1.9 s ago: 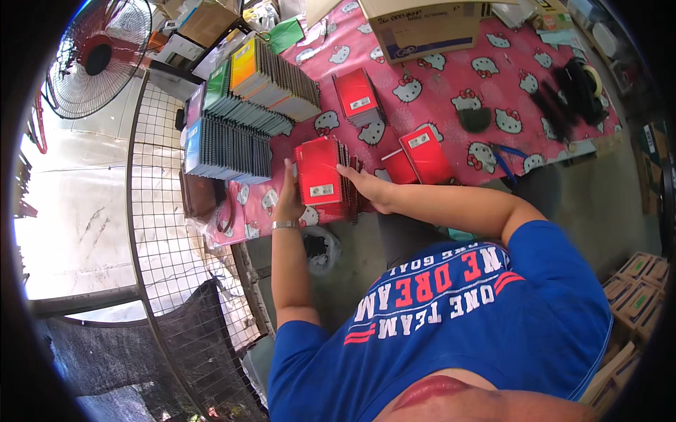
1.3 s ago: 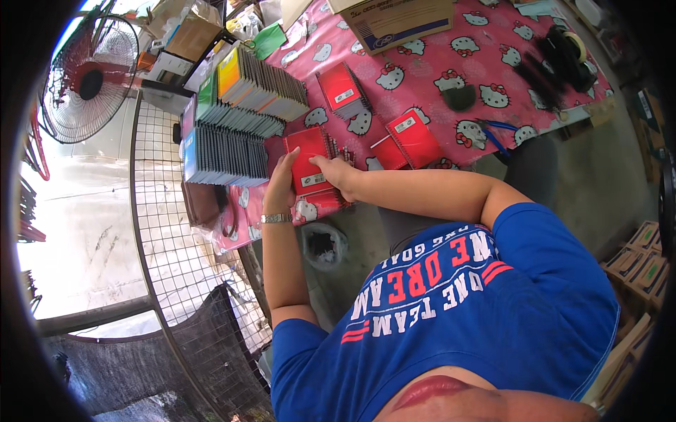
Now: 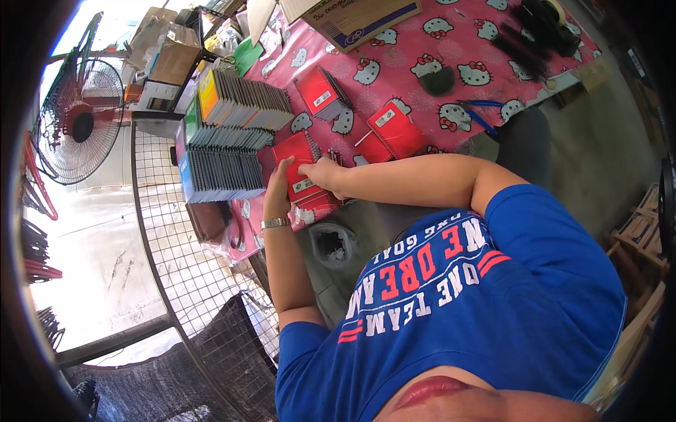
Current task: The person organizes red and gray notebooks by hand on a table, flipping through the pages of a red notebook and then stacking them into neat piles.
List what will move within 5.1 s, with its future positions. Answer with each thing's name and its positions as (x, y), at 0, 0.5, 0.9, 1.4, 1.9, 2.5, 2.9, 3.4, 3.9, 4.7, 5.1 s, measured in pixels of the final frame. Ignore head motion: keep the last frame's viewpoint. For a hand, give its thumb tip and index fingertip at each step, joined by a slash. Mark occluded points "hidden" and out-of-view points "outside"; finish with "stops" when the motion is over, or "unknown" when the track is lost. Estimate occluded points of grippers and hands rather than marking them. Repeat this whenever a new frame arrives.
stack of red spiral notebooks: (298, 167) (288, 163) (315, 126) (387, 118) (388, 115) (318, 94) (300, 82) stops
stack of red spiral notebooks: (315, 197) (315, 197) (315, 197) (315, 197) (315, 197) (315, 197) (315, 197) (315, 197) (312, 192) (395, 110) (388, 113)
left hand: (289, 159)/(296, 161) (276, 156)/(287, 157) (312, 144)/(306, 124) (409, 148)/(375, 122) (415, 146)/(360, 120) (316, 95)/(320, 90) (293, 73)/(307, 86) (281, 87)/(290, 95) (309, 183)/(312, 183) (394, 150)/(356, 124) (399, 147)/(363, 128)
right hand: (298, 170)/(318, 164) (285, 164)/(309, 158) (337, 148)/(326, 78) (415, 155)/(390, 81) (417, 147)/(384, 81) (324, 98)/(328, 75) (297, 80)/(328, 71) (311, 56)/(327, 44) (323, 187)/(333, 184) (404, 154)/(381, 93) (407, 152)/(389, 93)

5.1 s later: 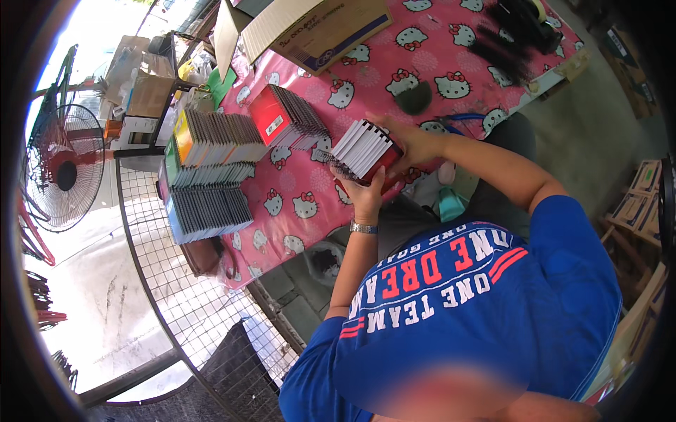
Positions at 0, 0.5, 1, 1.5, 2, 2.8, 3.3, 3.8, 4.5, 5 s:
stack of red spiral notebooks: (365, 151) (246, 135) (241, 116) (262, 98) (262, 111) stops
red notebook: (369, 166) (369, 166) (369, 166) (369, 166) (369, 166) (369, 166) (352, 169) (314, 207) stops
red notebook: hidden hidden hidden hidden hidden hidden (372, 157) (359, 166) (366, 163) (368, 164)
left hand: (381, 170)/(343, 153) (249, 130)/(253, 125) (237, 102)/(250, 112) (237, 98)/(248, 104) (193, 123)/(232, 114) (255, 137)/(250, 136) (325, 169)/(316, 166) (369, 188)/(362, 171) (369, 156)/(348, 158) (364, 163)/(351, 157)
right hand: (389, 176)/(366, 118) (276, 138)/(281, 112) (238, 107)/(274, 101) (297, 73)/(294, 88) (318, 82)/(309, 80) (421, 52)/(426, 50) (480, 59)/(479, 55) (471, 45)/(468, 39) (454, 43)/(451, 51) (422, 62)/(407, 59)

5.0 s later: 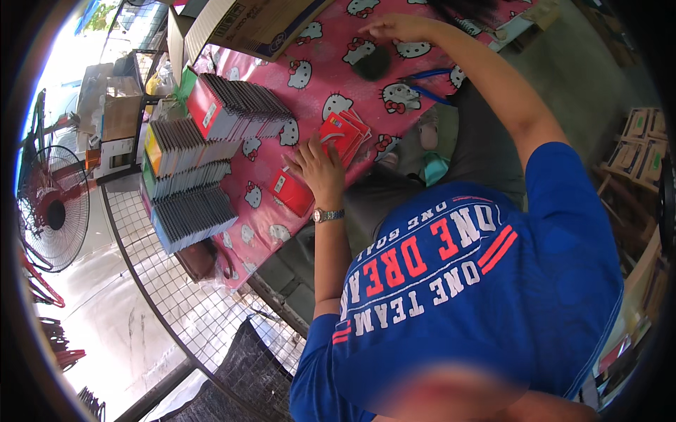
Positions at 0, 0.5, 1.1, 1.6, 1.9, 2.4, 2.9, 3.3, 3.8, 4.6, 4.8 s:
red notebook: (337, 139) (335, 132) (337, 138) (339, 136) (336, 134) (339, 143) (338, 146) (331, 146) (331, 137) (325, 129) (325, 127)
dark green pad: (372, 63) (372, 63) (372, 63) (372, 63) (371, 56) (347, 112) (334, 123) (319, 125) (356, 65) (362, 64) (362, 64)
blue-handled pliers: (425, 84) (425, 84) (425, 84) (425, 84) (425, 84) (425, 84) (425, 84) (425, 84) (384, 114) (324, 163) (323, 166)
left hand: (332, 139)/(317, 135) (348, 130)/(339, 122) (338, 139)/(330, 133) (343, 139)/(332, 130) (342, 142)/(335, 137) (344, 146)/(330, 138) (343, 147)/(326, 136) (325, 146)/(311, 139) (316, 145)/(310, 140) (314, 155)/(307, 146) (314, 155)/(306, 146)
right hand: (375, 26)/(359, 26) (373, 81)/(354, 79) (349, 125)/(341, 122) (343, 134)/(335, 125) (351, 87)/(355, 70) (352, 131)/(337, 127) (342, 130)/(328, 130) (327, 132)/(316, 131) (358, 78)/(345, 57) (344, 170)/(326, 149) (342, 172)/(326, 150)

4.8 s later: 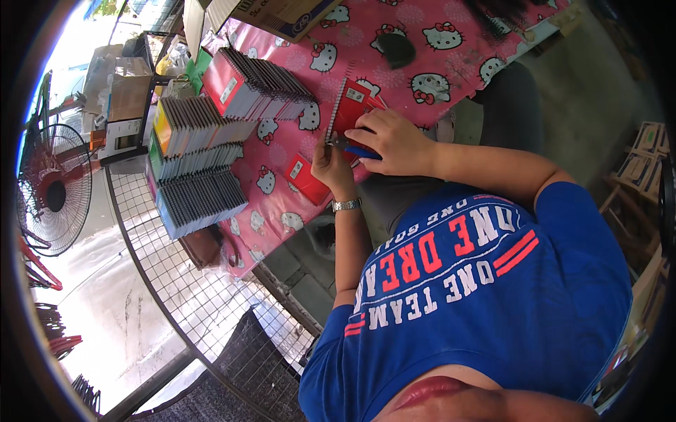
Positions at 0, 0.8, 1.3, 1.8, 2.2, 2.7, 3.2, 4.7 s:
red notebook: (352, 111) (309, 172) stops
red notebook: hidden (363, 124) (355, 124) (363, 129) (364, 124) (362, 123) (363, 145) (352, 126)
dark green pad: (396, 50) (396, 50) (396, 50) (396, 50) (396, 50) (396, 50) (366, 124) (388, 42)
blue-handled pliers: (356, 150) (449, 84) stops
left hand: (335, 140)/(327, 130) (350, 139)/(342, 128) (371, 143)/(371, 131) (352, 136)/(347, 126) (360, 132)/(353, 123) (367, 129)/(357, 120) (358, 140)/(345, 130) (329, 134)/(323, 132)
right hand: (367, 159)/(351, 135) (469, 15)/(470, 9) (457, 6)/outside (378, 108)/(369, 106) (383, 117)/(372, 115) (371, 118)/(358, 106) (382, 124)/(365, 120) (421, 85)/(413, 53)

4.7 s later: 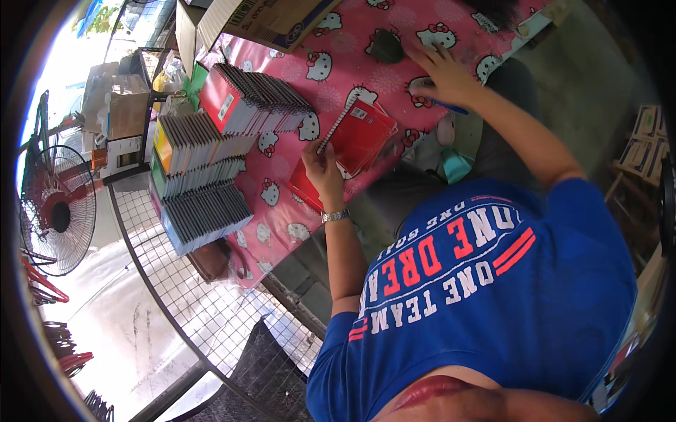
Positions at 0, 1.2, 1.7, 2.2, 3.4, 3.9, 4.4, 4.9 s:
red notebook: (354, 134) (309, 154) (307, 184) stops
red notebook: hidden (358, 139) (366, 128) (369, 133) (371, 131) (368, 139) stops
dark green pad: (384, 45) (384, 45) (384, 45) (384, 45) (384, 45) (369, 119) (366, 111) (356, 124)
blue-handled pliers: (449, 104) (389, 124) (444, 85) stops
left hand: (331, 143)/(325, 141) (306, 178)/(305, 179) (382, 143)/(368, 134) (361, 136)/(355, 125) (367, 132)/(356, 121) (370, 141)/(351, 130) (355, 141)/(342, 134) (355, 140)/(342, 133)
right hand: (420, 88)/(410, 56) (385, 139)/(377, 120) (469, 8)/(469, 1) (386, 113)/(373, 110) (364, 114)/(358, 103) (385, 131)/(363, 123) (380, 124)/(363, 125) (364, 122)/(349, 122)

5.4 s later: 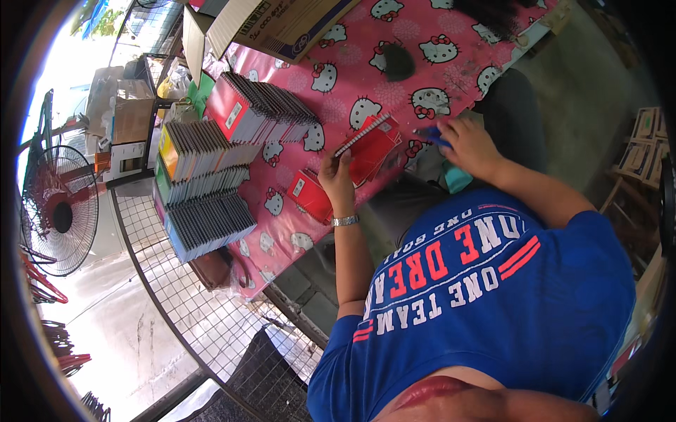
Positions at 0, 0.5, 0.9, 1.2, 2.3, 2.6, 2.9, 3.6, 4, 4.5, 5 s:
red notebook: (367, 149) (362, 127) (357, 126) (352, 126) (318, 189) stops
red notebook: hidden hidden (374, 134) (374, 134) (371, 142) (378, 143) (379, 144) (381, 140) (382, 134) (377, 140) (380, 149)
dark green pad: (396, 62) (396, 62) (396, 62) (396, 62) (396, 62) (396, 62) (396, 62) (396, 62) (396, 62) (380, 88) (376, 128)
blue-handled pliers: (433, 136) (372, 160) (379, 161) (370, 164) (437, 90) (437, 90) (437, 90) (437, 90) (437, 90) (437, 90) hidden
left hand: (348, 150)/(345, 148) (346, 152)/(343, 151) (345, 153)/(341, 152) (341, 156)/(338, 156) (367, 161)/(361, 149) (362, 142)/(355, 134) (369, 138)/(362, 133) (374, 139)/(368, 134) (386, 138)/(377, 125) (372, 145)/(363, 136) (376, 151)/(362, 141)
right hand: (445, 155)/(440, 122) (389, 175)/(368, 144) (384, 173)/(371, 162) (387, 179)/(372, 153) (431, 35)/(423, 22) (382, 122)/(370, 120) (383, 123)/(371, 123) (395, 127)/(384, 126) (390, 130)/(379, 118) (391, 103)/(373, 91) (391, 137)/(371, 136)

